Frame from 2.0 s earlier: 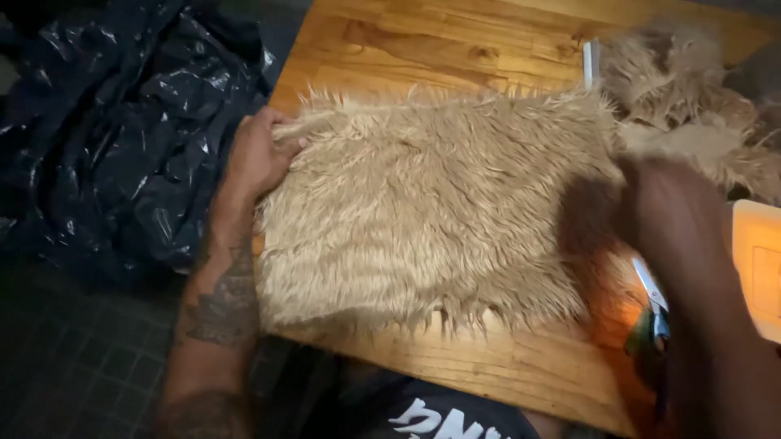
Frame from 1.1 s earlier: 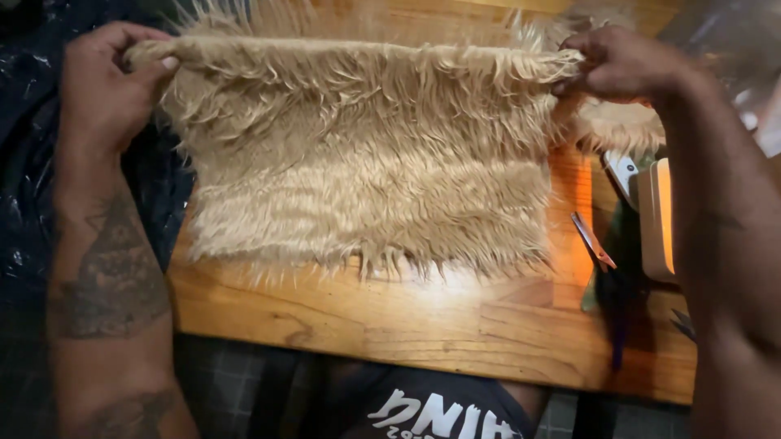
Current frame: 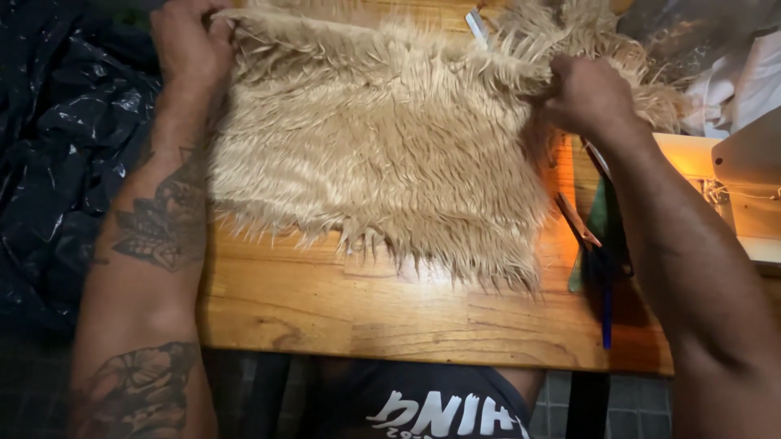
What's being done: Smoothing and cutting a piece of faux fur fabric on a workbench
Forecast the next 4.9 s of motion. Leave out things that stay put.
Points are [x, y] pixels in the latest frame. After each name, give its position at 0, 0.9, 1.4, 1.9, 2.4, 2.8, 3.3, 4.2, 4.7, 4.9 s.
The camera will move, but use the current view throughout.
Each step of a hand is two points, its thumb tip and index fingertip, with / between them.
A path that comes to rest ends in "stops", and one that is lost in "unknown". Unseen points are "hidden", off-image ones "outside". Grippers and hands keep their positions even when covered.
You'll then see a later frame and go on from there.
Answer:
large beige faux fur fabric piece: [381, 146] [372, 146] [364, 163] [365, 159] [360, 171] [360, 158] [348, 134] [351, 234] [371, 236] [382, 245]
left hand: [228, 14]/[232, 4] [322, 168]/[286, 124] [378, 249]/[357, 190] [363, 241]/[344, 182] [218, 102]/[223, 78] [216, 84]/[209, 85] [220, 90]/[218, 56] [186, 332]/[231, 313] [250, 286]/[303, 229] [320, 365]/[310, 258]
right hand: [545, 103]/[553, 93] [437, 229]/[447, 174] [395, 285]/[380, 223] [416, 289]/[394, 240] [480, 99]/[470, 88] [453, 63]/[466, 62] [465, 21]/[464, 28] [538, 357]/[502, 364] [440, 312]/[445, 308] [431, 325]/[456, 335]

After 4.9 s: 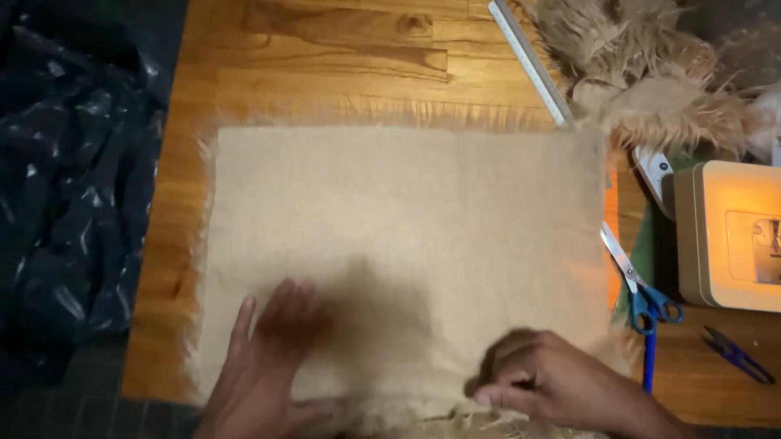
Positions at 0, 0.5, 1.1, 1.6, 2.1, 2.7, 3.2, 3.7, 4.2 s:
large beige faux fur fabric piece: [405, 287] [402, 278] [380, 233] [377, 197] [380, 212] [378, 148] [375, 168] [373, 182] [381, 206]
left hand: [334, 410]/[323, 302] [302, 344]/[323, 311] [327, 276]/[305, 196] [332, 204]/[298, 137] [330, 163]/[294, 93] [352, 228]/[341, 151] [322, 379]/[308, 315] [242, 402]/[245, 391] outside/[343, 438]
right hand: [473, 405]/[497, 407] [458, 376]/[505, 383] [447, 251]/[454, 177] [445, 338]/[443, 271] [470, 318]/[465, 294] [433, 320]/[418, 254] [433, 410]/[411, 355] [469, 366]/[467, 309] [443, 429]/[436, 364]

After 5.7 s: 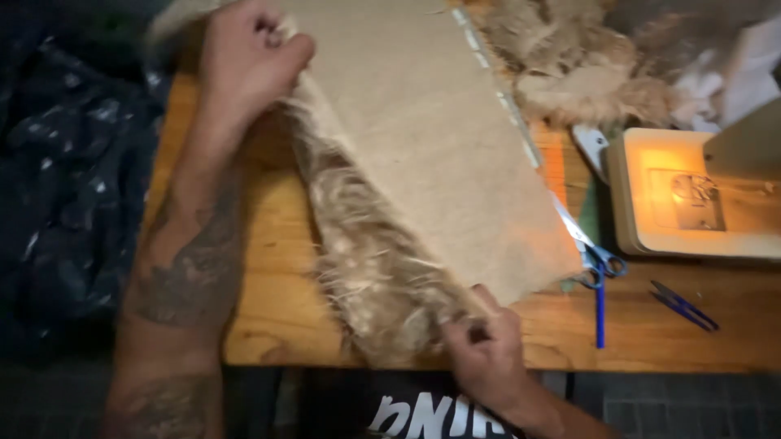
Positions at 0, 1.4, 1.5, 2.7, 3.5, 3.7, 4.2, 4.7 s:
large beige faux fur fabric piece: [409, 159] [431, 178] [432, 179] [311, 152] [318, 173] [324, 170] [323, 185] [332, 177]
left hand: [301, 43]/[280, 55] [324, 139]/[324, 150] [286, 148]/[281, 159] [271, 284]/[249, 310] [207, 302]/[158, 257] [158, 289]/[129, 277] [142, 281]/[94, 291] [308, 177]/[291, 125]
right hand: [441, 314]/[443, 314] [387, 359]/[374, 360] [395, 372]/[378, 373] [397, 136]/[408, 112] [443, 270]/[448, 239] [480, 239]/[500, 225] [486, 242]/[507, 228] [535, 208]/[557, 200]

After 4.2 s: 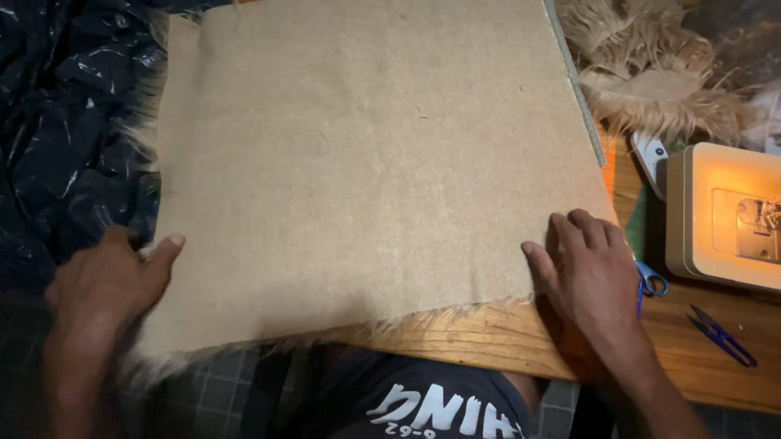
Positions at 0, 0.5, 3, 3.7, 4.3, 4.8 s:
large beige faux fur fabric piece: [372, 159] [379, 152] [302, 164] [436, 140] [453, 137] [449, 135]
left hand: [181, 232]/[132, 236] [357, 148]/[345, 92] [195, 9]/[199, 3] [335, 9]/[336, 12] [342, 2]/[346, 12] [332, 0]/[341, 10]
right hand: [534, 240]/[557, 229] [585, 211]/[610, 206] [199, 331]/[213, 332] [418, 261]/[426, 230] [407, 301]/[405, 296] [377, 313]/[378, 305]

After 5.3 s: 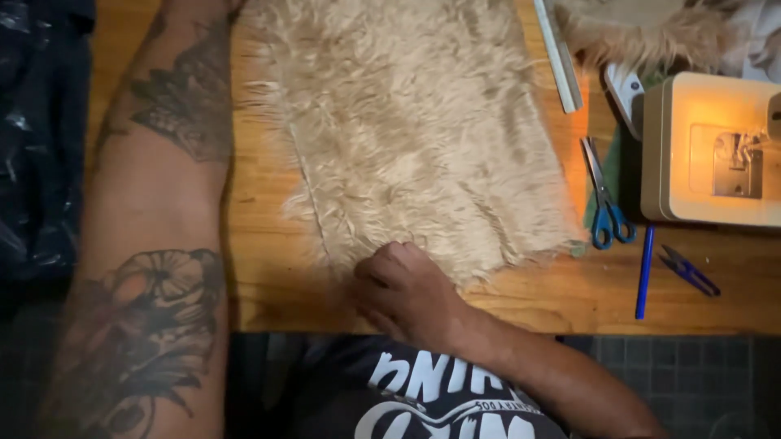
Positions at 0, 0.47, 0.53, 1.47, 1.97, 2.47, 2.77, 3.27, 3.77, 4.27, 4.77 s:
large beige faux fur fabric piece: [409, 104] [421, 122] [419, 124] [414, 92] [420, 88] [402, 97] [392, 98] [388, 80] [378, 97] [371, 100] [366, 99]
right hand: [357, 313]/[358, 296] [365, 313]/[366, 312] [362, 314]/[361, 312] [363, 307]/[351, 308] [361, 315]/[347, 308] [407, 274]/[387, 260] [462, 182]/[526, 133] [426, 63]/[458, 3] outside outside outside

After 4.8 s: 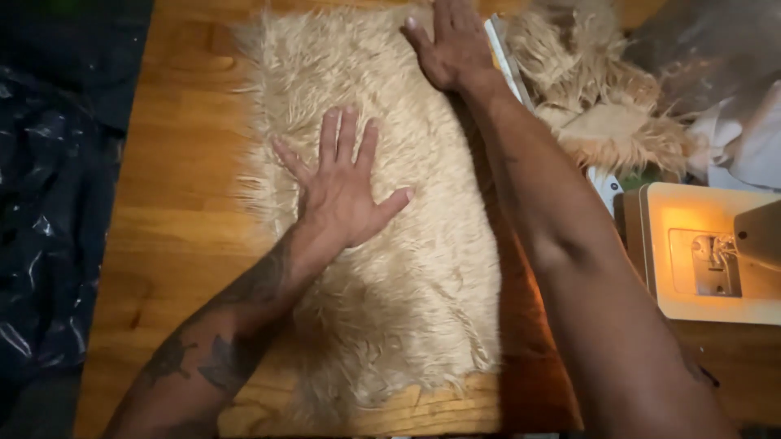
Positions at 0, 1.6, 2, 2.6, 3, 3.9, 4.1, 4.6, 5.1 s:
large beige faux fur fabric piece: [372, 195] [391, 224] [394, 215] [392, 215] [403, 231] [401, 221] [404, 226] [412, 225] [404, 220]
left hand: [414, 189]/[374, 123] [414, 196]/[378, 154] [414, 198]/[375, 146] [416, 197]/[377, 128] [361, 198]/[346, 183] [329, 353]/[298, 341] [315, 356]/[293, 350] [364, 385]/[346, 341] [323, 332]/[293, 313]
right hand: [408, 25]/[441, 0] [440, 215]/[466, 160] [455, 204]/[480, 158] [461, 310]/[495, 236] [489, 358]/[505, 301] [523, 352]/[520, 343] [531, 353]/[523, 349] [543, 364]/[538, 353] [529, 361]/[522, 348]

